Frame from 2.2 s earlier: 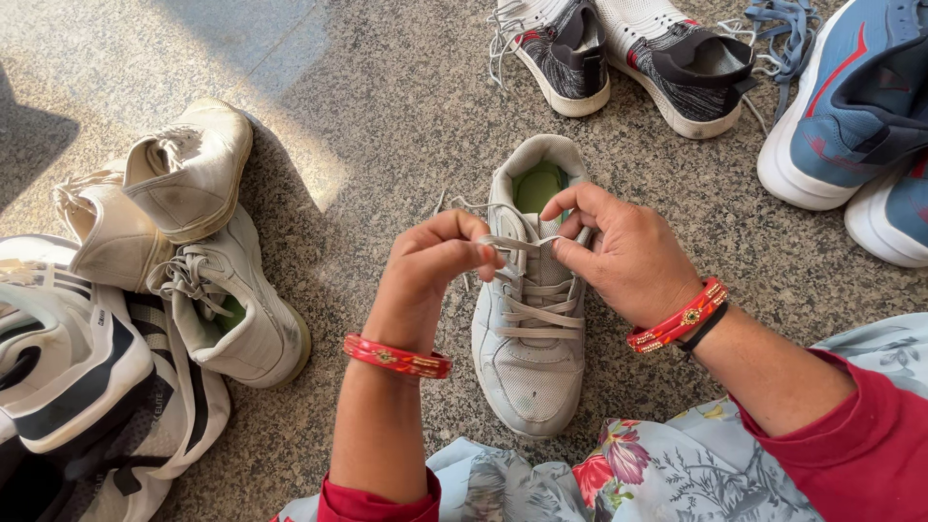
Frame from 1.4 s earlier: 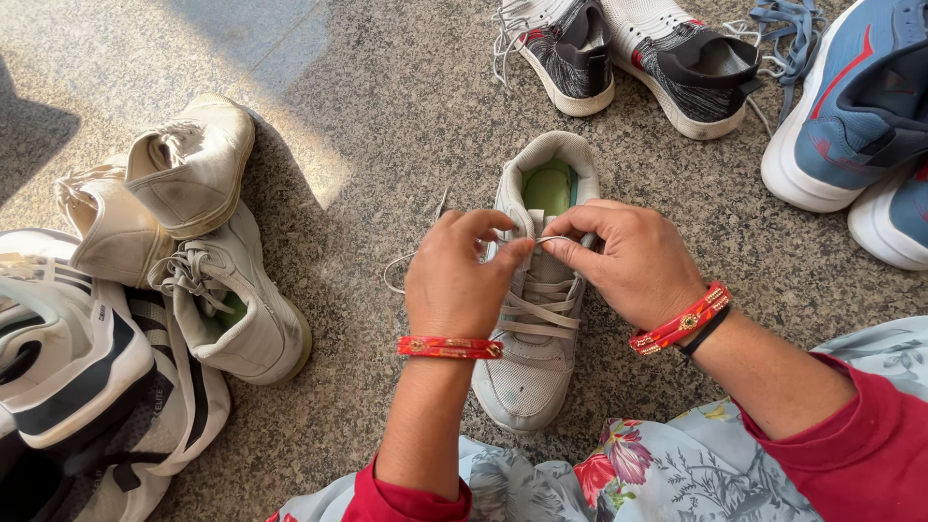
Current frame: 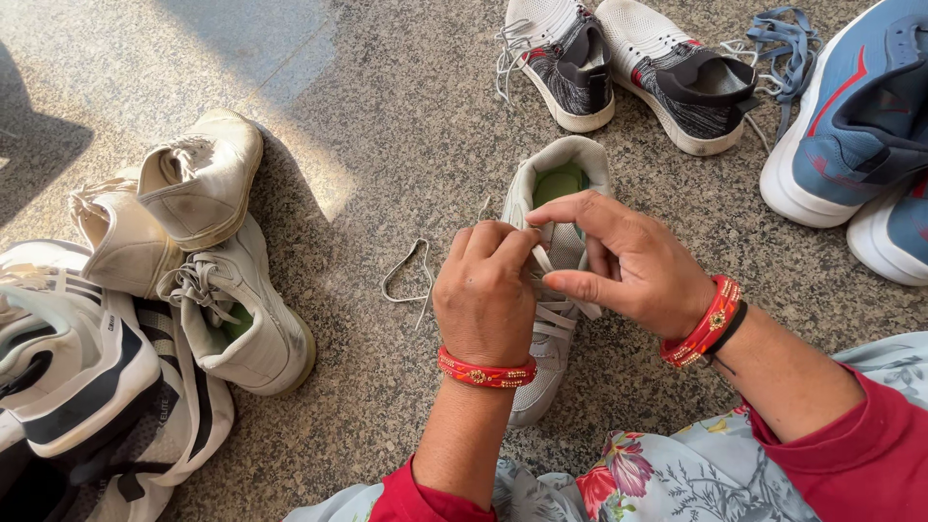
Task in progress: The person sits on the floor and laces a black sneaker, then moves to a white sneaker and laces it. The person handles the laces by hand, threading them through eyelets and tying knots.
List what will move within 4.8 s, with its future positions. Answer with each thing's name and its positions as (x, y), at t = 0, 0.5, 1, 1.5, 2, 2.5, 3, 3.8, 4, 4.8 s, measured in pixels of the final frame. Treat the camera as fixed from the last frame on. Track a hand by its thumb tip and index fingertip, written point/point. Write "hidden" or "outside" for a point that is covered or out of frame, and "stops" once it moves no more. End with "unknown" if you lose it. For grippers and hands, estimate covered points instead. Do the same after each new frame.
light grey sneaker with green insole: (545, 281) (540, 284) (549, 297) (532, 289) (521, 286) (520, 280) (540, 274) (550, 273) (551, 275) (552, 267)
flat off-white shoelace: (548, 278) (531, 273) (549, 262) (566, 256) (548, 267) (547, 263) (546, 251) (544, 243) (537, 250) (554, 247)
left hand: (518, 249)/(531, 235) (520, 220)/(524, 206) (535, 287)/(523, 246) (512, 258)/(519, 252) (513, 257)/(525, 241) (525, 269)/(532, 267) (536, 263)/(543, 265) (530, 274)/(523, 263) (541, 257)/(529, 243) (527, 273)/(521, 270)
right hand: (550, 284)/(537, 224) (528, 293)/(530, 239) (566, 234)/(548, 246) (633, 183)/(579, 241) (557, 258)/(545, 240) (569, 236)/(549, 208) (568, 224)/(575, 214) (599, 195)/(609, 200) (558, 267)/(565, 234) (592, 216)/(597, 182)

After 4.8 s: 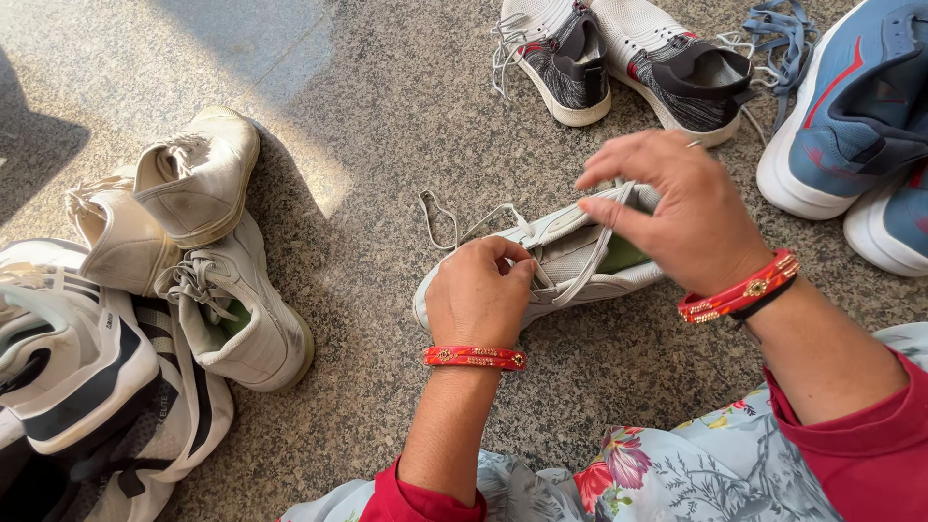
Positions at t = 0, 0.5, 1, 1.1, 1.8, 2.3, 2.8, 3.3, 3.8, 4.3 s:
light grey sneaker with green insole: (551, 261) (559, 269) (565, 276) (565, 273) (566, 255) (560, 266) (563, 265) (563, 269) (551, 273) (560, 270)
flat off-white shoelace: (554, 241) (529, 239) (533, 232) (536, 230) (534, 228) (507, 237) (530, 223) (524, 246) (489, 253) (543, 239)
left hand: (527, 267)/(521, 264) (553, 269)/(524, 266) (553, 257)/(544, 265) (551, 262)/(546, 262) (497, 245)/(511, 242) (439, 236)/(455, 231) (549, 248)/(531, 244) (522, 236)/(518, 224) (325, 211)/(349, 213) (540, 247)/(526, 242)
right hand: (592, 209)/(596, 174) (564, 239)/(562, 224) (564, 228)/(573, 219) (570, 222)/(579, 214) (578, 210)/(589, 202) (565, 223)/(572, 213) (565, 227)/(570, 215) (567, 224)/(572, 214) (559, 233)/(560, 220) (556, 247)/(541, 215)

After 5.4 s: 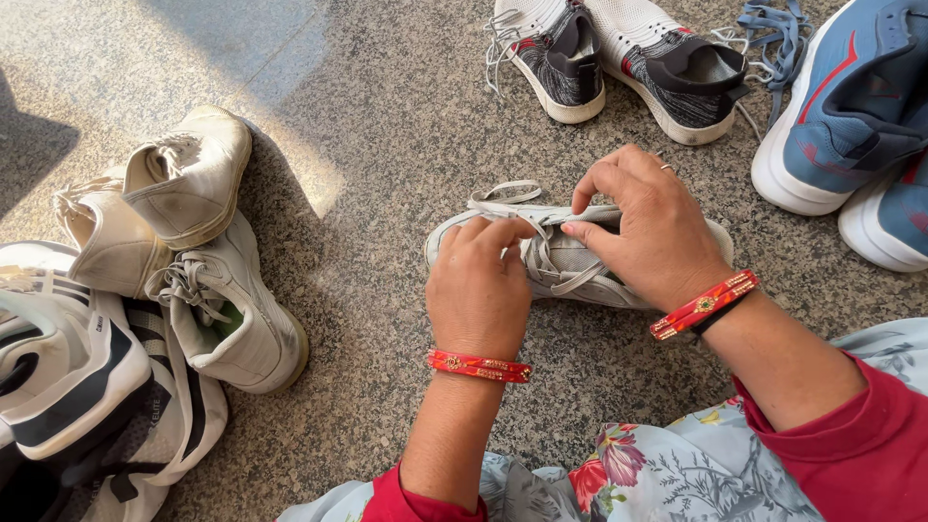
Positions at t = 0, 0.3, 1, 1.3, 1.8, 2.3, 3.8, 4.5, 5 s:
light grey sneaker with green insole: (571, 255) (564, 251) (512, 250) (524, 246) (527, 245) (516, 255) stops
flat off-white shoelace: (534, 235) (528, 228) (550, 228) (561, 222) (564, 223) (541, 239) (532, 262) (500, 267) (539, 268)
left hand: (513, 248)/(526, 233) (505, 263)/(505, 248) (513, 249)/(510, 238) (496, 244)/(478, 195) (556, 246)/(528, 212) (526, 242)/(524, 238) (484, 228)/(474, 192) (403, 215)/(381, 202) (497, 234)/(501, 217)
right hand: (564, 231)/(577, 208) (558, 300)/(565, 257) (637, 194)/(645, 205) (655, 198)/(675, 223) (589, 223)/(594, 196) (546, 238)/(564, 220) (554, 230)/(574, 226) stops

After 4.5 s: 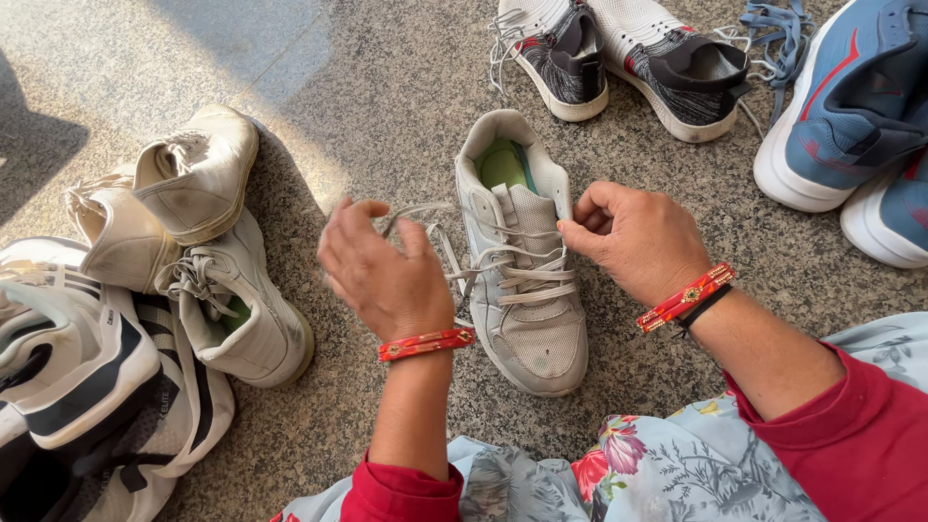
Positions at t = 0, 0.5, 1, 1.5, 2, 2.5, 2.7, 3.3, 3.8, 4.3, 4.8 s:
flat off-white shoelace: (502, 267) (541, 268) (516, 268) (526, 274) (519, 262) (566, 240) (567, 238) (520, 275) (552, 240) (556, 254) (592, 208)
left hand: (407, 216)/(385, 204) (499, 234)/(503, 217) (472, 215)/(472, 207) (503, 267)/(507, 247) (430, 218)/(430, 221) (469, 212)/(447, 162) (487, 263)/(478, 254) (465, 300)/(458, 296) (478, 229)/(489, 218) (514, 271)/(514, 264) (544, 268)/(544, 270)
right hand: (559, 229)/(581, 227) (559, 230)/(577, 227) (556, 229)/(579, 214) (534, 277)/(530, 256) (561, 220)/(571, 245) (684, 131)/(685, 150) (729, 134)/(732, 130) (529, 281)/(510, 254) (650, 131)/(638, 144) (587, 191)/(572, 173) (533, 273)/(542, 257)

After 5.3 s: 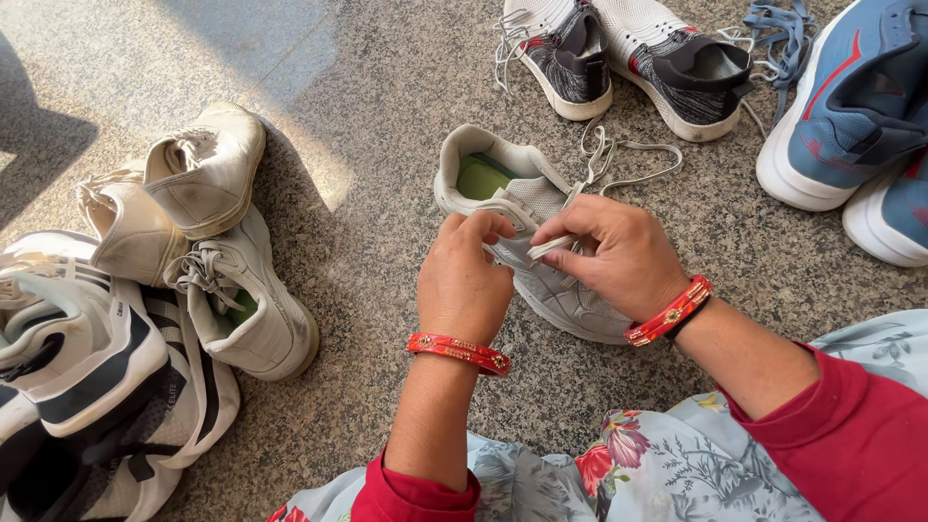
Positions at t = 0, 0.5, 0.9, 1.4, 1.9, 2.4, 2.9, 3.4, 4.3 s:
flat off-white shoelace: (566, 229) (553, 225) (544, 225) (549, 237) (517, 241) (533, 242) (547, 236) (578, 217) (579, 230)
left hand: (506, 270)/(506, 232) (525, 222)/(525, 223) (468, 204)/(471, 196) (527, 255)/(519, 255) (418, 222)/(430, 234) (484, 240)/(482, 234) (527, 250)/(518, 256) (481, 219)/(472, 222) (560, 251)/(548, 236)
right hand: (542, 259)/(541, 236) (543, 269)/(546, 227) (540, 270)/(545, 227) (546, 254)/(547, 229) (544, 256)/(556, 241) (546, 253)/(555, 241) (544, 255)/(556, 241) (667, 120)/(661, 133) (592, 208)/(588, 177)

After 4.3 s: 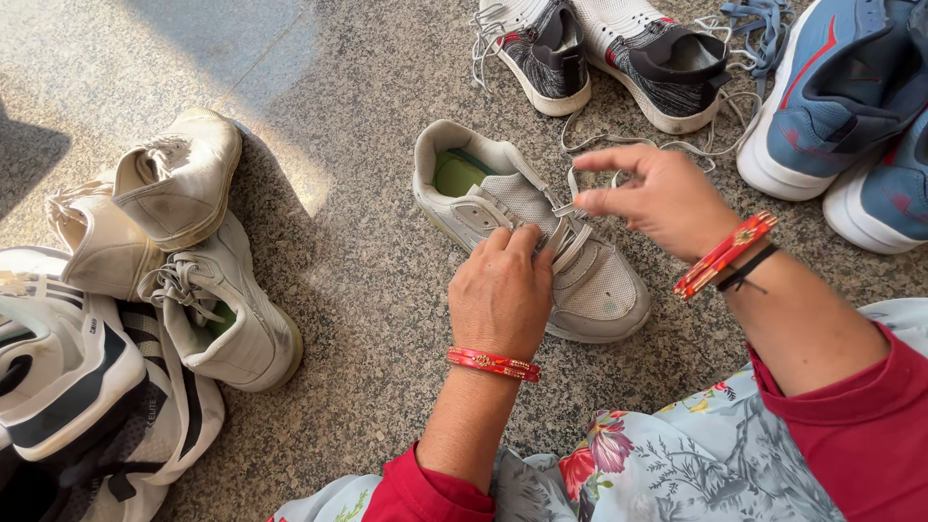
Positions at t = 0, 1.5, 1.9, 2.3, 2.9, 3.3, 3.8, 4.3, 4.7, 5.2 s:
light grey sneaker with green insole: (528, 236) (531, 237) (530, 236) (531, 235) (530, 240) (530, 242) (529, 244) (525, 235) (525, 235) (514, 255)
flat off-white shoelace: (568, 229) (553, 232) (555, 231) (552, 234) (557, 247) (550, 249) (561, 235) (553, 244) (552, 247) (527, 275)
left hand: (549, 251)/(537, 237) (509, 237)/(496, 200) (505, 232)/(465, 170) (534, 234)/(523, 185) (521, 219)/(518, 207) (512, 198)/(509, 194) (555, 236)/(548, 238) (547, 236)/(547, 232) (525, 242)/(539, 249) (533, 221)/(534, 255)
right hand: (581, 207)/(577, 176) (561, 218)/(577, 213) (560, 206)/(553, 191) (560, 222)/(580, 216) (568, 224)/(569, 226) (580, 204)/(572, 221) (567, 248)/(563, 221) (559, 232)/(571, 221) (560, 223)/(553, 222) (544, 275)/(539, 286)

